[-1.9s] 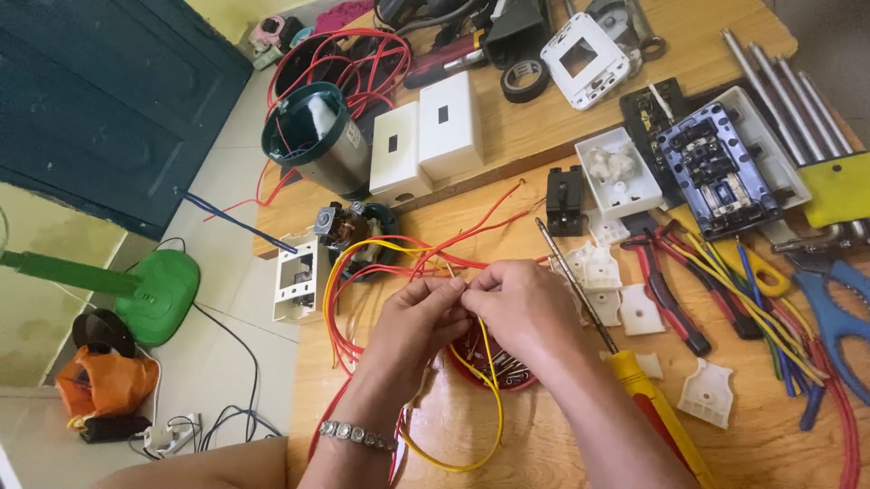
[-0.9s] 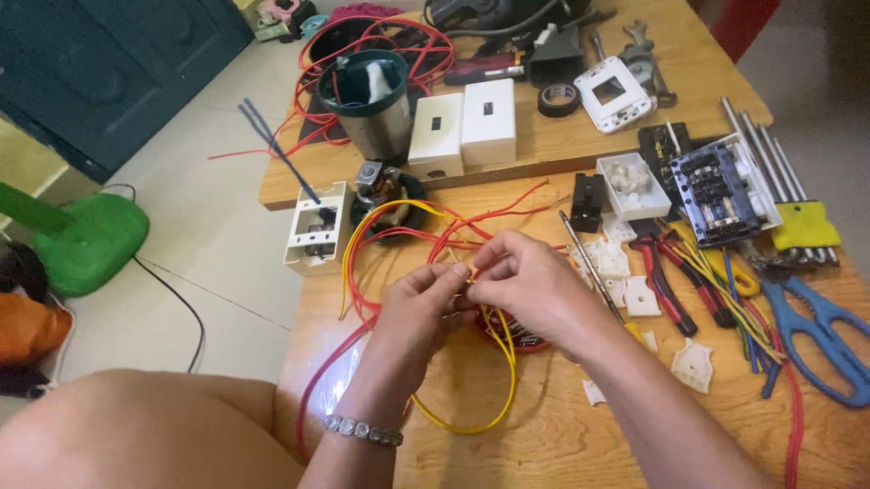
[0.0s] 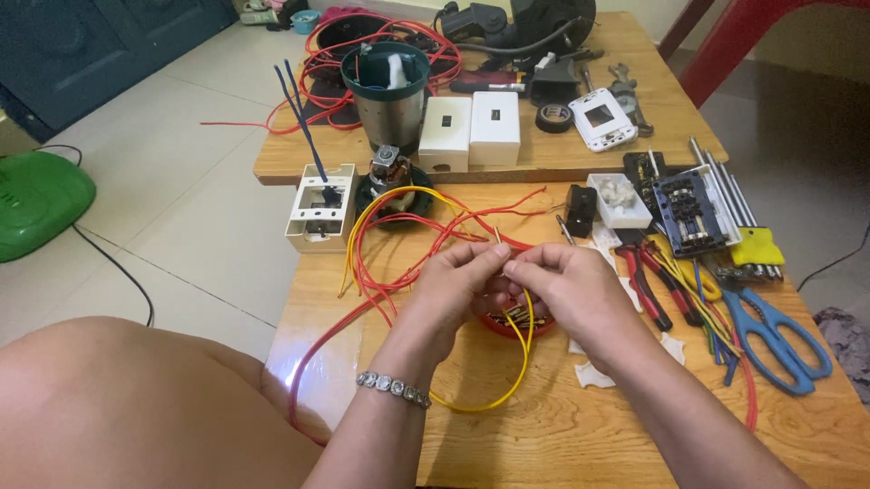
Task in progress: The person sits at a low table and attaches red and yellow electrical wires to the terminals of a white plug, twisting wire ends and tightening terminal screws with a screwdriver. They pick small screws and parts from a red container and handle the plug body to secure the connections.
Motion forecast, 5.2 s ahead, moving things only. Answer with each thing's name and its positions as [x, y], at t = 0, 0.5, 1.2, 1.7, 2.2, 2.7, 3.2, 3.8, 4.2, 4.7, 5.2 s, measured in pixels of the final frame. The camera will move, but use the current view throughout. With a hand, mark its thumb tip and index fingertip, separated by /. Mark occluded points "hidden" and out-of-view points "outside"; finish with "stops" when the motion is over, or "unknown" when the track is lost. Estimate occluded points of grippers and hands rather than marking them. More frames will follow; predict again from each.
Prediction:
yellow electrical wire: [527, 342] [513, 341] [520, 340] [531, 356] [523, 352] [510, 347] [501, 360] [513, 359] [510, 367] stops
left hand: [502, 245]/[508, 257] [480, 234]/[484, 243] [484, 237]/[496, 238] [536, 262]/[548, 262] [537, 275]/[546, 255] [531, 255]/[538, 256] [530, 268]/[538, 270] [543, 267]/[548, 270] [539, 279]/[542, 286] [528, 287]/[535, 287] [531, 281]/[537, 287]
right hand: [511, 265]/[507, 280] [615, 267]/[618, 264] [611, 292]/[614, 286] [554, 240]/[551, 244] [561, 241]/[558, 244] [567, 240]/[562, 244] [559, 242]/[556, 247] [555, 249]/[550, 255] [546, 267]/[540, 273] [539, 265]/[537, 268] [535, 267]/[534, 273]

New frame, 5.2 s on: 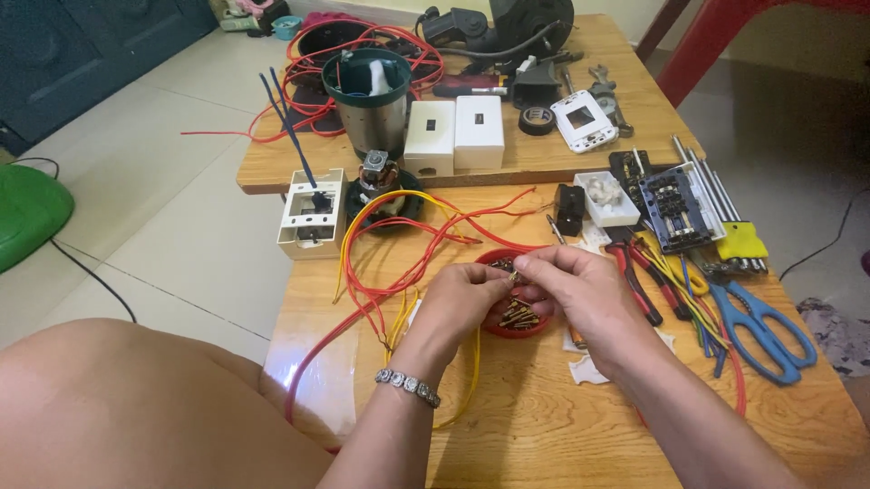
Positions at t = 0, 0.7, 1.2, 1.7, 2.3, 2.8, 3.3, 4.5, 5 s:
left hand: [509, 280]/[510, 287] [509, 281]/[511, 288] [507, 282]/[510, 286] [506, 280]/[511, 281] [507, 278]/[512, 283] [506, 277]/[510, 284] [501, 263]/[506, 270] [507, 267]/[508, 281] [502, 272]/[503, 288]

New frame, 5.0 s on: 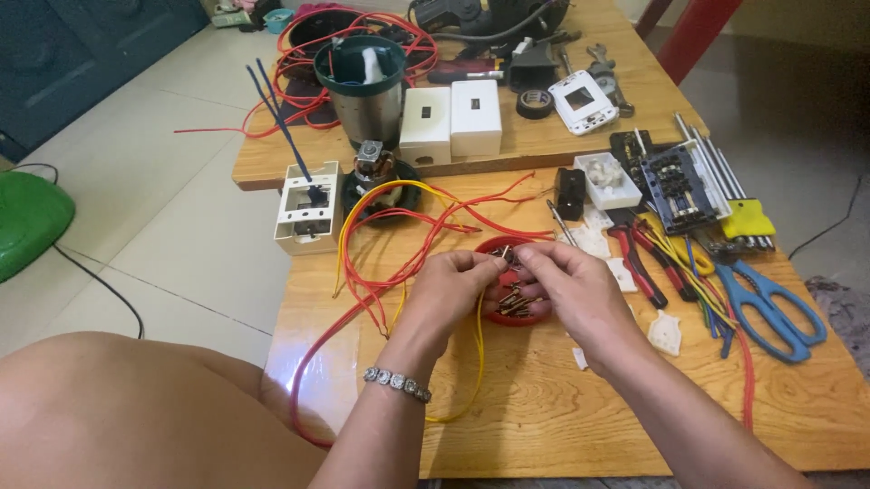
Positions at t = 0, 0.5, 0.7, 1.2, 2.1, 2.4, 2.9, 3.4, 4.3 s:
left hand: [501, 260]/[502, 276] [507, 251]/[507, 266] [500, 255]/[503, 269] [500, 256]/[499, 270] [498, 252]/[497, 268] [498, 254]/[499, 267] [499, 255]/[500, 270] [497, 240]/[502, 247] [489, 234]/[494, 240]
right hand: [529, 253]/[515, 258] [526, 257]/[512, 258] [529, 251]/[516, 255] [531, 249]/[517, 251] [528, 253]/[516, 256] [530, 254]/[517, 255] [531, 255]/[519, 256] [515, 261]/[510, 262] [505, 263]/[499, 266]

